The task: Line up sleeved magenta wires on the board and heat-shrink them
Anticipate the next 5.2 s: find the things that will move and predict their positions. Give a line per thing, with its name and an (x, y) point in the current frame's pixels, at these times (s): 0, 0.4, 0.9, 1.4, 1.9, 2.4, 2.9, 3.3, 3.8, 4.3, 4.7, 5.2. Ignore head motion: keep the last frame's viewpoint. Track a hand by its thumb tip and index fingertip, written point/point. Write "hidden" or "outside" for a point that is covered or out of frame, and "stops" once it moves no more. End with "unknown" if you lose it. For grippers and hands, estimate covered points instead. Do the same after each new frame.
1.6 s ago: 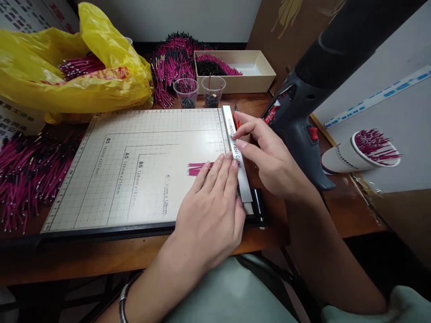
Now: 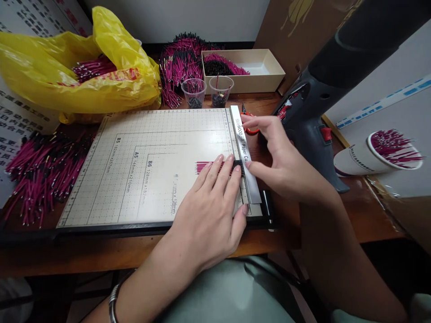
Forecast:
bunch of sleeved magenta wires: (207, 167) (208, 167) (206, 166) (206, 166) (206, 166) (207, 167) (193, 163) (195, 158) (195, 153) (206, 154) (207, 150) (206, 146)
left hand: (246, 202)/(239, 166) (249, 199)/(238, 163) (244, 199)/(240, 165) (244, 204)/(241, 170) (249, 204)/(244, 166) (258, 202)/(239, 165) (223, 192)/(215, 158) (223, 187)/(217, 153) (221, 175)/(215, 146) (202, 158)/(208, 148) (198, 153)/(201, 159) (202, 152)/(203, 159)
right hand: (248, 165)/(240, 131) (252, 155)/(245, 129) (242, 172)/(228, 137) (253, 158)/(240, 127) (250, 155)/(238, 129) (247, 154)/(234, 137) (244, 155)/(230, 140) (240, 157)/(225, 142) (237, 157)/(225, 145) (235, 158)/(224, 147) stops

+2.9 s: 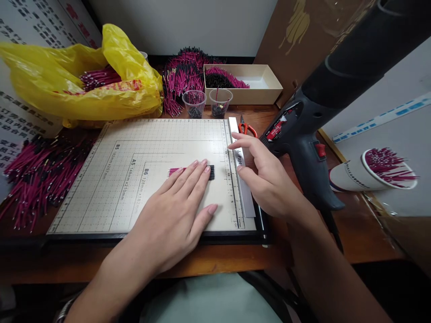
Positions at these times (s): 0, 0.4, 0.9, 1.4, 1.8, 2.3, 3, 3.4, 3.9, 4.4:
bunch of sleeved magenta wires: (189, 172) (191, 168) (191, 163) (202, 163) (203, 159) (202, 156) (192, 159) stops
single sleeved magenta wire: hidden hidden hidden hidden hidden (202, 166) (197, 190) (200, 193) (198, 194) (196, 195)
left hand: (216, 204)/(211, 168) (216, 198)/(213, 163) (215, 185)/(211, 155) (197, 168)/(204, 158) (194, 163)/(197, 169) (198, 162)/(199, 168) (193, 184)/(194, 190) (196, 190)/(201, 194) (193, 194)/(200, 193) (192, 193)/(199, 197)
right hand: (239, 167)/(226, 151) (235, 168)/(221, 153) (232, 169)/(221, 156) (230, 170)/(220, 157) (230, 171)/(219, 157) (229, 171)/(218, 159) (227, 176)/(215, 164) (220, 179)/(210, 170) (224, 217)/(214, 194) (221, 238)/(207, 197)

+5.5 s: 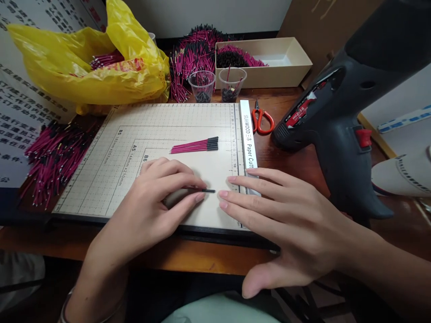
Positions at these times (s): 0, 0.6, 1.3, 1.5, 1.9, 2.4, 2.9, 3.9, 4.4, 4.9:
bunch of sleeved magenta wires: (195, 146) (195, 146) (195, 146) (195, 146) (195, 146) (195, 146) (195, 146) (195, 146) (203, 144) (201, 144)
single sleeved magenta wire: (201, 190) (199, 193) (200, 194) (200, 194) (201, 194) (200, 194) (199, 195) (189, 193) stops
left hand: (201, 189)/(205, 190) (195, 188)/(199, 193) (197, 189)/(201, 193) (197, 188)/(201, 194) (197, 189)/(200, 194) (193, 190)/(196, 191) (196, 190)/(197, 193) (201, 171)/(200, 168) (203, 146)/(203, 153) (202, 146)/(200, 154)
right hand: (234, 282)/(222, 208) (235, 275)/(220, 196) (234, 267)/(219, 197) (235, 268)/(220, 198) (235, 269)/(220, 199) (234, 271)/(221, 198) (234, 262)/(221, 200) (235, 212)/(230, 183) (236, 200)/(231, 178) (235, 199)/(230, 177)

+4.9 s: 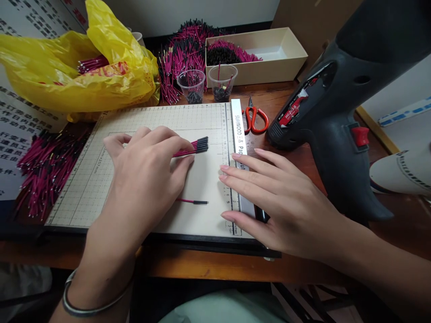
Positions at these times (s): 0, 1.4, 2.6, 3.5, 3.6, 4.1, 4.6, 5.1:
single sleeved magenta wire: hidden hidden hidden hidden hidden hidden (194, 150) (192, 169)
left hand: (191, 151)/(191, 158) (189, 183)/(187, 191) (190, 189)/(192, 194) (189, 30)/(181, 83) outside/(188, 25) (193, 142)/(189, 146) (194, 147)/(194, 153) (196, 169)/(191, 169)
right hand: (226, 206)/(220, 182) (220, 241)/(209, 189) (221, 247)/(209, 191) (223, 214)/(216, 182) (223, 212)/(217, 180) (207, 188)/(207, 155) (216, 199)/(211, 166) (214, 221)/(210, 172)

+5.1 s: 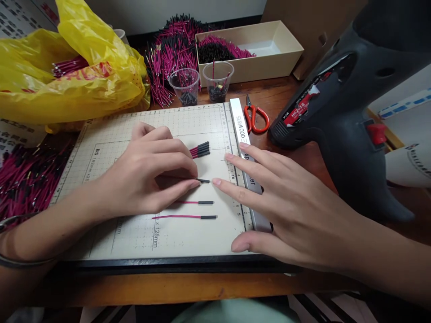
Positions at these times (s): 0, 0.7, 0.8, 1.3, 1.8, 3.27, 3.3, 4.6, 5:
single sleeved magenta wire: (195, 180) (197, 186) (197, 186) (195, 189) (193, 188) (196, 191) stops
left hand: (200, 181)/(193, 180) (200, 188)/(195, 188) (199, 188)/(194, 189) (200, 192)/(194, 191) (197, 190)/(192, 190) (197, 195)/(193, 194) stops
right hand: (227, 242)/(215, 182) (234, 247)/(216, 188) (234, 247)/(216, 188) (233, 243)/(216, 189) (233, 243)/(218, 189) (234, 261)/(217, 194) (234, 260)/(217, 194) (235, 270)/(217, 195) (235, 263)/(218, 195)

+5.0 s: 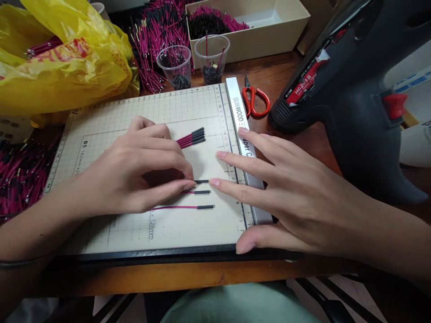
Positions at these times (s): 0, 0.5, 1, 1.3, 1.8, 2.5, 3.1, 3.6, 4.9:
single sleeved magenta wire: (191, 181) (179, 181) stops
single sleeved magenta wire: hidden hidden (187, 152) (188, 158) (189, 163) (191, 164) (191, 167) (190, 170) (178, 170)
left hand: (195, 185)/(189, 185) (189, 149)/(184, 152) (185, 150)/(185, 155) (189, 155)/(186, 161) (191, 163)/(188, 167) (191, 165)/(189, 169) (191, 167)/(189, 172) (191, 171)/(188, 175) (183, 136)/(185, 144)
right hand: (234, 253)/(215, 184) (231, 231)/(214, 171) (221, 204)/(214, 153) (230, 200)/(209, 160) (236, 203)/(205, 163) (238, 204)/(210, 165) (234, 206)/(210, 167) (235, 207)/(211, 168) (229, 180)/(212, 148)

